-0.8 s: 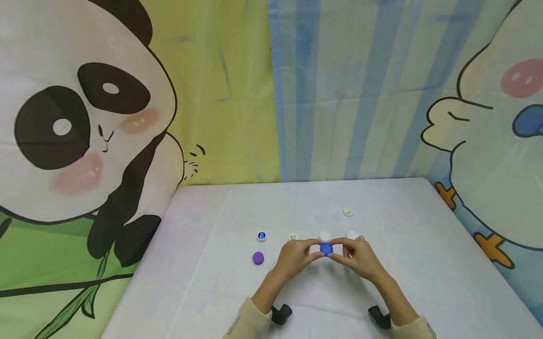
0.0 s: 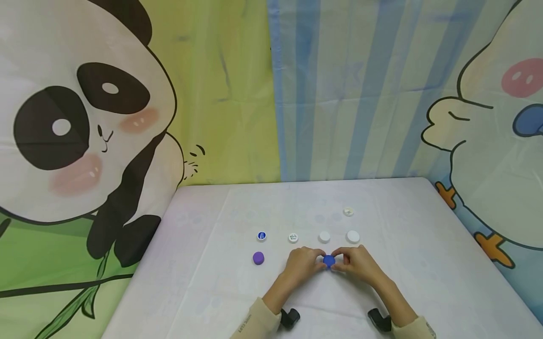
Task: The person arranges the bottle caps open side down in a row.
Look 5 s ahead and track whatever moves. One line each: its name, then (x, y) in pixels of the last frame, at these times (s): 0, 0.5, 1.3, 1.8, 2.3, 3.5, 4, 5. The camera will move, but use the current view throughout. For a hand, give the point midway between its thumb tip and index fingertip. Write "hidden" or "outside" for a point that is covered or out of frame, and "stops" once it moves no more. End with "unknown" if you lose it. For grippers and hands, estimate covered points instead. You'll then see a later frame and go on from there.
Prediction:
white bottle cap with a printed top: (348, 212) (348, 212) (348, 212) (348, 213) (349, 215) (344, 217) (333, 248) (322, 258)
left hand: (325, 261) (322, 263) (339, 214) (345, 213) (344, 216) (337, 218) (327, 250) (315, 258)
right hand: (330, 264) (329, 264) (358, 210) (353, 214) (351, 217) (347, 222) (335, 254) (323, 260)

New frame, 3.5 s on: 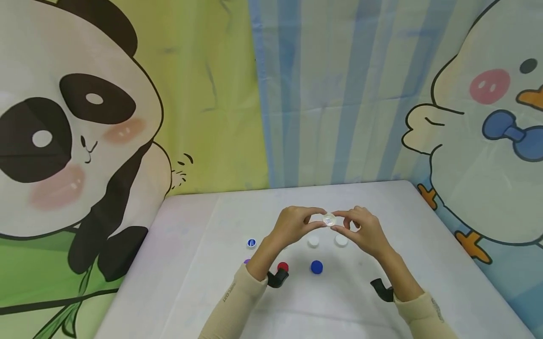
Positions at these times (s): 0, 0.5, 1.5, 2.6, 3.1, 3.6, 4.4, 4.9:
white bottle cap with a printed top: (329, 219) (319, 250) (309, 261) (303, 261) (302, 260) stops
left hand: (324, 221) (315, 253) (303, 261) (298, 264) stops
right hand: (333, 224) (323, 256) (311, 263) (305, 265) (305, 265) (306, 257) (304, 262) (306, 262)

